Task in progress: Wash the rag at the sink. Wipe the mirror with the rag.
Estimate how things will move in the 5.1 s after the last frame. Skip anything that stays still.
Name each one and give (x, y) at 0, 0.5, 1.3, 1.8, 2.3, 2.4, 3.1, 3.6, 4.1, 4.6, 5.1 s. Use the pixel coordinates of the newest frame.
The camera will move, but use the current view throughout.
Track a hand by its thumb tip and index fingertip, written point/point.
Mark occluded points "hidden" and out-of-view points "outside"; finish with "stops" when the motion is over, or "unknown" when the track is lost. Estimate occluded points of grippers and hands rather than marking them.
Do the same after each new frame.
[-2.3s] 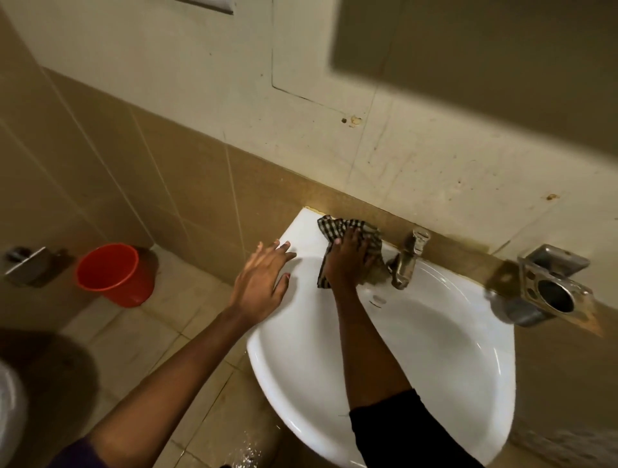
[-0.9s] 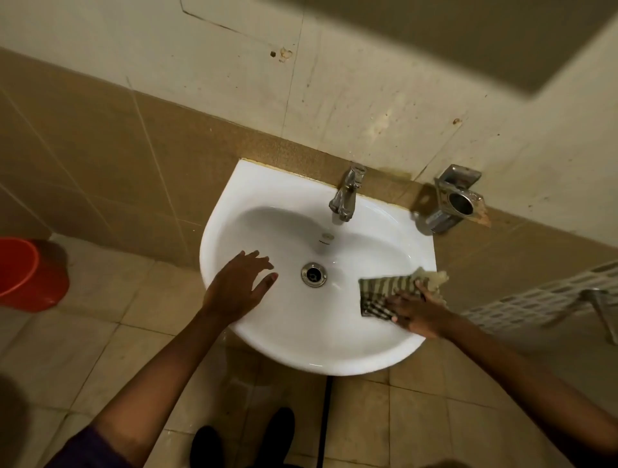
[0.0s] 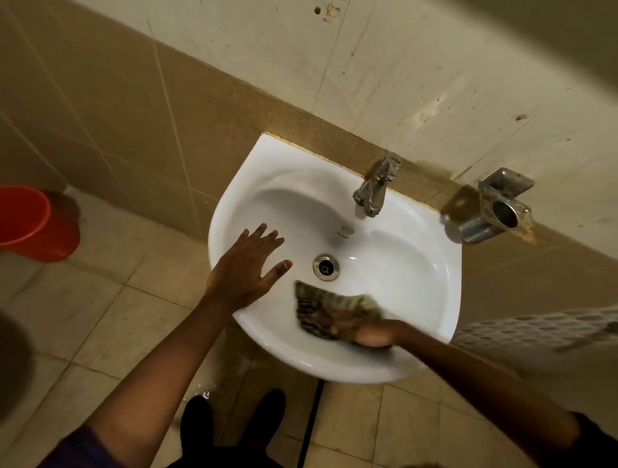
green and black checkered rag: (335, 313) (309, 212) (314, 291) (383, 274) (380, 308) (340, 320) hidden outside outside hidden outside
left hand: (291, 262)/(283, 236) (289, 257)/(281, 224) (285, 255)/(277, 218) (288, 256)/(277, 219) (284, 255)/(276, 219) (283, 256)/(276, 219) outside unknown
right hand: (331, 328)/(318, 313) (326, 243)/(305, 222) (289, 291)/(289, 282) (360, 289)/(361, 268) (345, 320)/(346, 304) (322, 334)/(311, 315) unknown

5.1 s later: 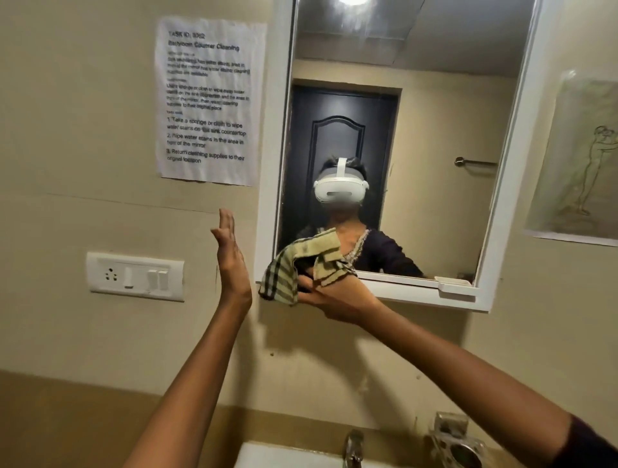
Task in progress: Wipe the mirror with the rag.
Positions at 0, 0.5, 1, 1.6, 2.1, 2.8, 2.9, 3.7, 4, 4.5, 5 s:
green and black checkered rag: (304, 265) (283, 251) (302, 85) (347, 142) (291, 59) outside outside (485, 172) (480, 21) (401, 73) (355, 201)
left hand: (214, 224)/(226, 208) (220, 236)/(223, 221) (254, 178)/(233, 156) (261, 135)/(253, 118) (297, 113)/(249, 85) (302, 125)/(255, 85) (308, 128)/(261, 86) (321, 134)/(284, 89) (328, 133)/(295, 90) (330, 137)/(297, 93) (316, 136)/(295, 94)
right hand: (312, 289)/(295, 287) (280, 289)/(271, 275) (280, 113)/(284, 96) (328, 171)/(332, 161) (272, 92)/(268, 75) outside outside (442, 173)/(471, 135) (423, 18)/outside (371, 91)/(385, 73) (337, 229)/(345, 210)

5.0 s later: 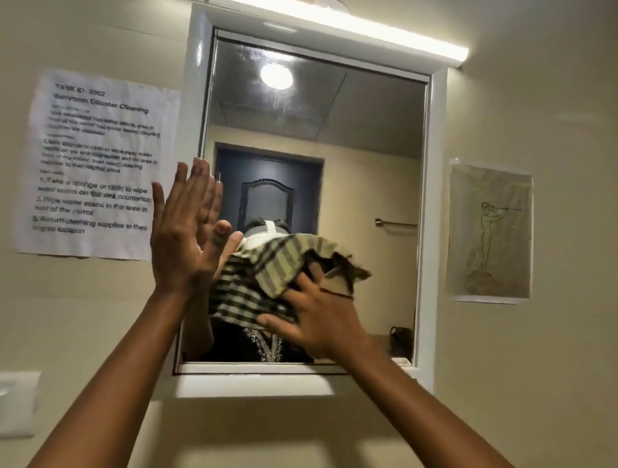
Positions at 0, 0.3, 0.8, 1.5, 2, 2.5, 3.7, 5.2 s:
green and black checkered rag: (282, 278) (401, 218) (276, 327) (398, 302) (385, 95) (387, 79) (347, 305) (377, 95)
left hand: (231, 210)/(207, 163) (225, 217)/(207, 169) (228, 232)/(206, 186) (237, 221)/(222, 176) (245, 225)/(228, 177) (247, 230)/(231, 186) (231, 211)/(212, 174) (246, 224)/(227, 177)
right hand: (261, 315)/(271, 289) (361, 214)/(384, 181) (246, 350)/(271, 361) (356, 264)/(374, 276) (335, 76)/(373, 47) (352, 79)/(375, 44) (311, 317)/(319, 302) (341, 73)/(359, 46)

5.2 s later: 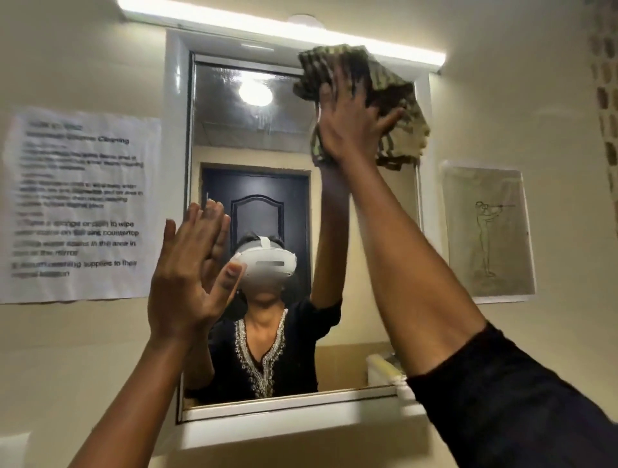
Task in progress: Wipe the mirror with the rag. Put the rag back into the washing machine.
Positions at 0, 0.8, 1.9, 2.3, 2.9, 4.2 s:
green and black checkered rag: (362, 106) (276, 309) outside outside hidden hidden
left hand: (242, 253)/(217, 204) (221, 242)/(199, 201) outside outside unknown
right hand: (324, 88)/(339, 60) (241, 333)/(233, 306) outside outside unknown

